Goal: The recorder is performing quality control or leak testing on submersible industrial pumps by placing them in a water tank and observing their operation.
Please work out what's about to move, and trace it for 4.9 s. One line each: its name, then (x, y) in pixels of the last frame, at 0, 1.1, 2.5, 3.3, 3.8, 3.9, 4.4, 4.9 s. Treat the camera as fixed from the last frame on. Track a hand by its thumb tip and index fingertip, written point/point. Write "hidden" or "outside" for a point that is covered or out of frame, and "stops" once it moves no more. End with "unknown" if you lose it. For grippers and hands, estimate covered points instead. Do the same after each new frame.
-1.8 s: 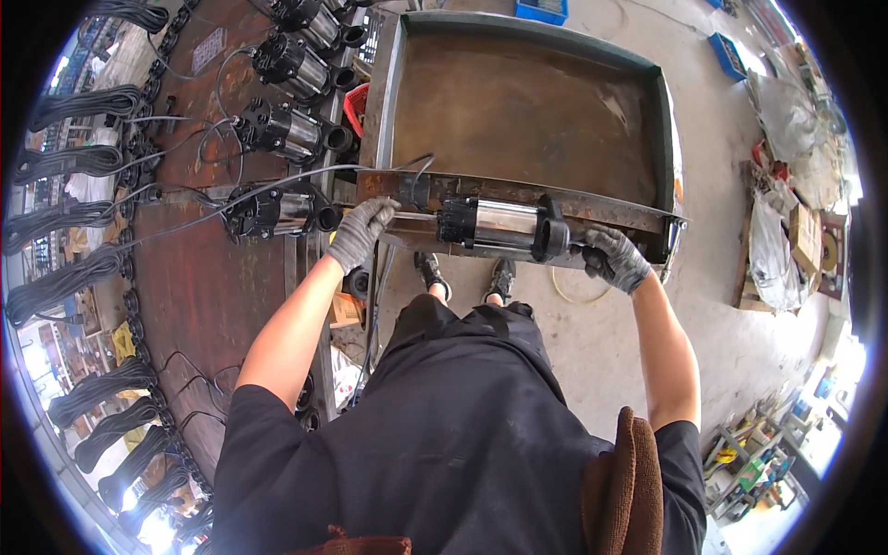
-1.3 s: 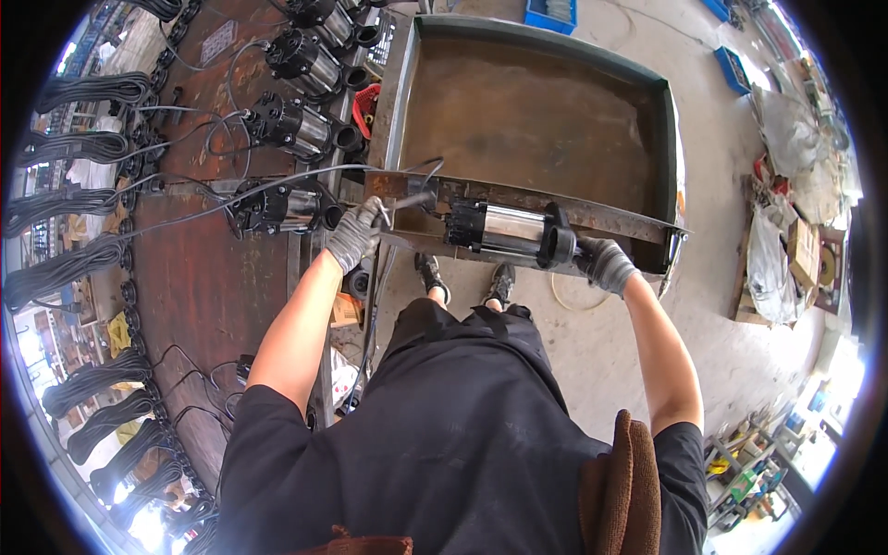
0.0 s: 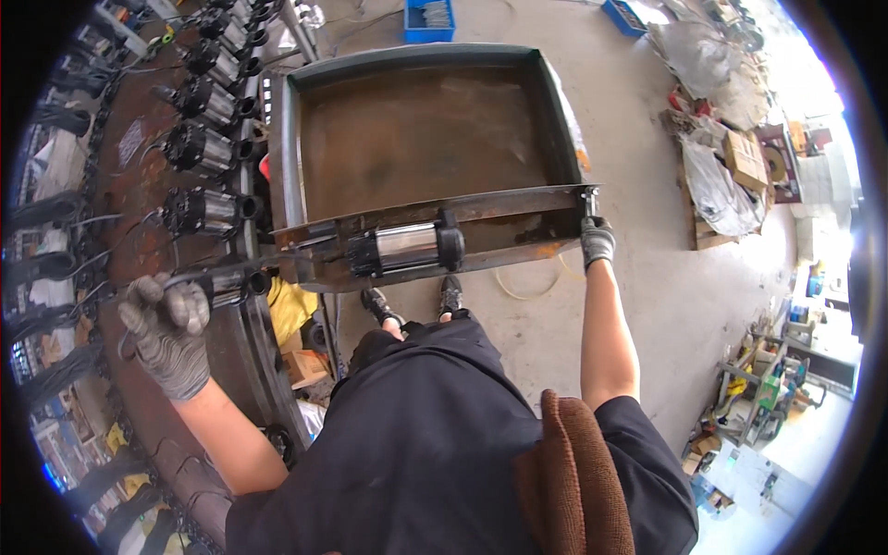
black and steel submersible pump: (405, 248) (480, 234) (330, 310) (243, 397) (233, 394) stops
black and steel submersible pump: (226, 284) (226, 284) (226, 284) (226, 284) (226, 279) (227, 280) (342, 258) (416, 237)
left hand: (123, 310)/(159, 290) (135, 330)/(176, 234) (111, 459)/(121, 434) (166, 437)/(182, 435) (164, 276)/(183, 262) (168, 272)/(189, 266) (227, 266)/(252, 266) (338, 245)/(338, 251)
right hand: (591, 214)/(591, 214) (517, 221)/(514, 208) (473, 219)/(449, 205) (268, 380)/(268, 374) (326, 279)/(324, 282) (334, 274)/(331, 279) (397, 248)/(386, 226) (438, 221)/(446, 206)

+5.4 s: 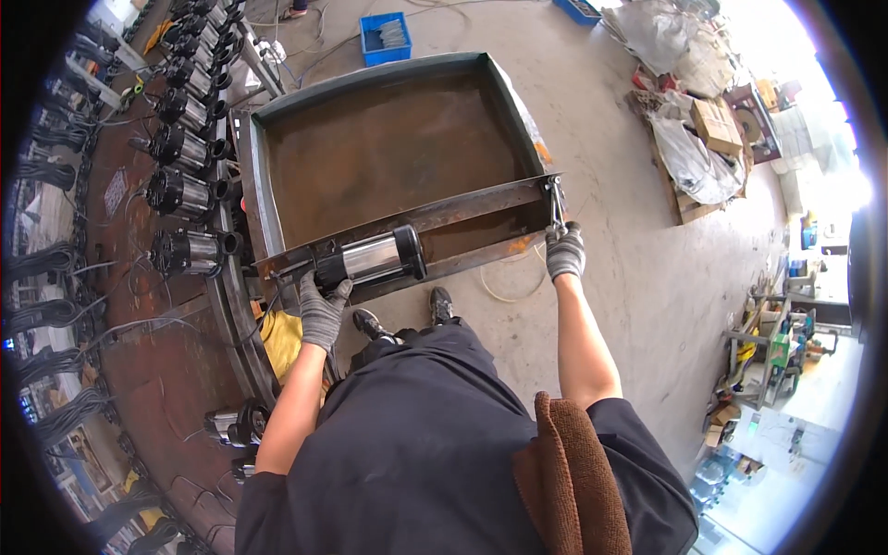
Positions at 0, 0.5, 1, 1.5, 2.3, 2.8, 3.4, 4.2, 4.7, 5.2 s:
T-shaped metal test fitting: (555, 208) (469, 221) (441, 246) (438, 245) (441, 245) (435, 248) (437, 248) (438, 241) (438, 249) (445, 244)
right hand: (549, 225)/(563, 223) (486, 226)/(482, 224) (450, 240)/(444, 235) (447, 232)/(450, 229) (445, 220)/(441, 241) (446, 234)/(443, 238) (460, 243)/(445, 233) (447, 225)/(448, 237) (444, 234)/(455, 245) (551, 216)/(573, 214)

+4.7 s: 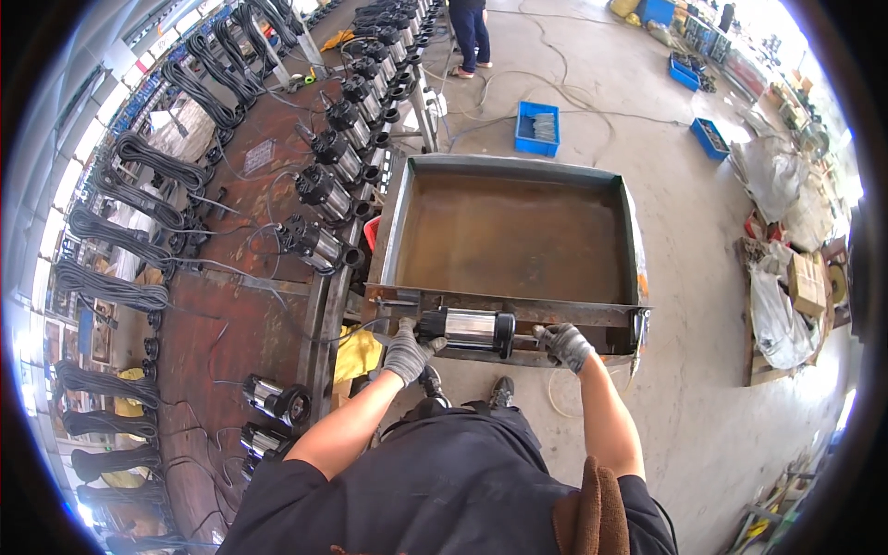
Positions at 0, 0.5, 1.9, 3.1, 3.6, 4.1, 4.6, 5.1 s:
black and steel submersible pump: (468, 329) (457, 323) (459, 326) (480, 329) (481, 329) stops
T-shaped metal test fitting: (397, 302) (397, 302) (397, 302) (397, 302) (394, 304) (396, 323) (405, 321) (405, 322)
metal air nozzle with yellowish hose: (640, 337) (641, 335) (553, 374) (637, 306) (637, 335) stops
left hand: (446, 338)/(426, 321) (442, 339)/(417, 301) (448, 340)/(420, 319) (377, 287)/(376, 292) (383, 300)/(380, 303) (384, 320)/(387, 319) (399, 325)/(404, 314) (398, 324)/(404, 312)
right hand: (534, 329)/(540, 342) (630, 344)/(651, 348) (558, 327)/(552, 332) (630, 301)/(639, 294) (503, 297)/(511, 288) (504, 295)/(512, 295) stops

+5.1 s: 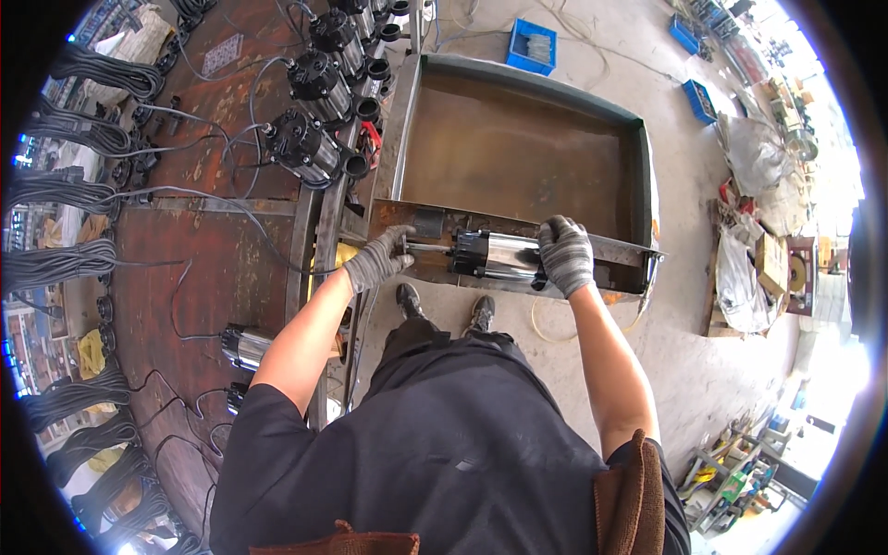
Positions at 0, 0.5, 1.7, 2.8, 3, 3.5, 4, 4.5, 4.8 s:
T-shaped metal test fitting: (425, 247) (423, 245) (424, 245) (422, 248) (420, 243) (403, 243) (425, 244) stops
metal air nozzle with yellowish hose: (651, 277) (651, 277) (651, 277) (651, 277) (651, 277) (651, 277) (644, 276) (458, 272) (374, 285)
left hand: (411, 249)/(416, 234) (410, 249)/(418, 226) (404, 256)/(412, 239) (409, 251)/(408, 240) (403, 250)/(406, 235) (378, 251)/(382, 227) (378, 258)/(358, 229) (443, 239)/(444, 228) (353, 231)/(364, 239)
right hand: (547, 226)/(549, 224) (546, 226)/(545, 228) (544, 226)/(545, 229) (537, 231)/(540, 232) (538, 227)/(540, 231) (526, 230)/(530, 227) (635, 275)/(629, 279) (448, 304)/(443, 278) (522, 251)/(526, 238)

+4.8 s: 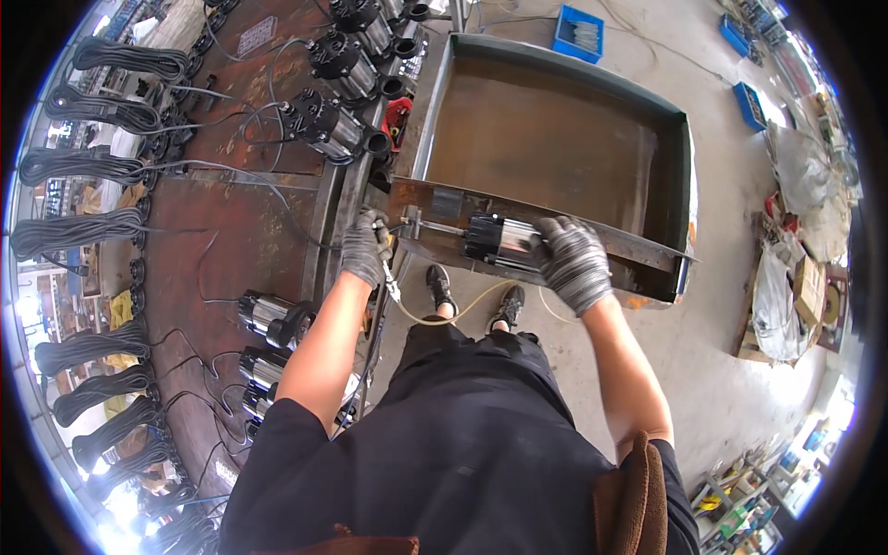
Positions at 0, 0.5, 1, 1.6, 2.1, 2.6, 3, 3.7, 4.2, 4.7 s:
black and steel submersible pump: (516, 244) (518, 249) (517, 248) (507, 241) (507, 241) (520, 249) (587, 164) (538, 167) stops
metal air nozzle with yellowish hose: (386, 264) (392, 249) (393, 250) (624, 270) (676, 286) (685, 276) stops
left hand: (371, 208)/(381, 217) (399, 200)/(405, 217) (399, 202)/(406, 218) (613, 252)/(610, 238) (387, 241)/(385, 236) (373, 251)/(364, 250) (393, 196)/(387, 189) (432, 163)/(431, 161) (432, 163)/(430, 162) (427, 159)/(421, 158)
right hand: (538, 240)/(543, 227) (538, 241)/(553, 237) (540, 237)/(553, 234) (614, 316)/(623, 305) (672, 290)/(679, 296) (564, 247)/(568, 235) (628, 164)/(627, 162) (571, 163)/(571, 149) (585, 172)/(588, 163) (652, 209)/(653, 212)

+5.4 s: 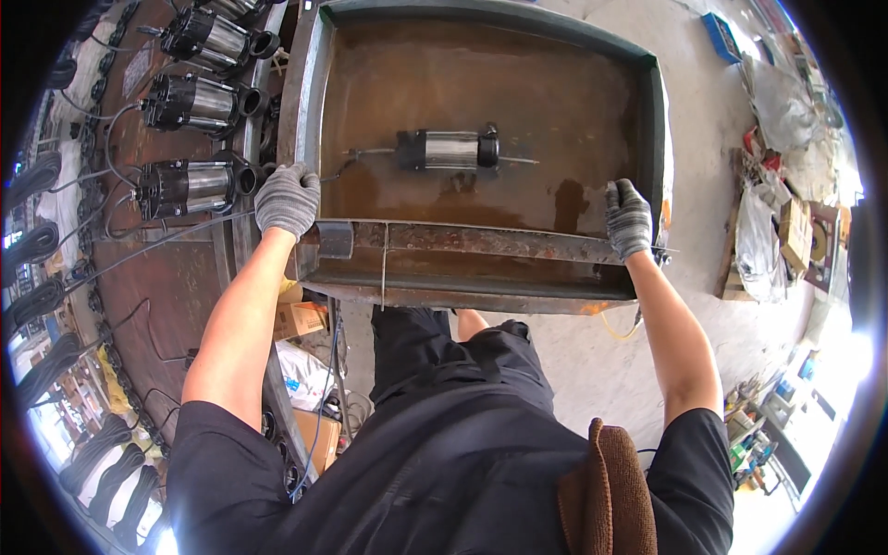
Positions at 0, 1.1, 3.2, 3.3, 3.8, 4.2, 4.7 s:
black and steel submersible pump: (448, 150) (448, 150) (448, 150) (448, 150) (463, 157) (468, 159) (460, 171)
left hand: (309, 173)/(304, 171) (308, 172)/(303, 170) (302, 173)/(299, 167) (307, 169)/(305, 160) (490, 154)/(474, 151) (455, 154)/(446, 147) (442, 168)/(431, 160)
right hand: (613, 185)/(616, 185) (612, 185)/(615, 186) (641, 245)/(638, 241) (621, 208)/(618, 202) (607, 200)/(610, 206) stops

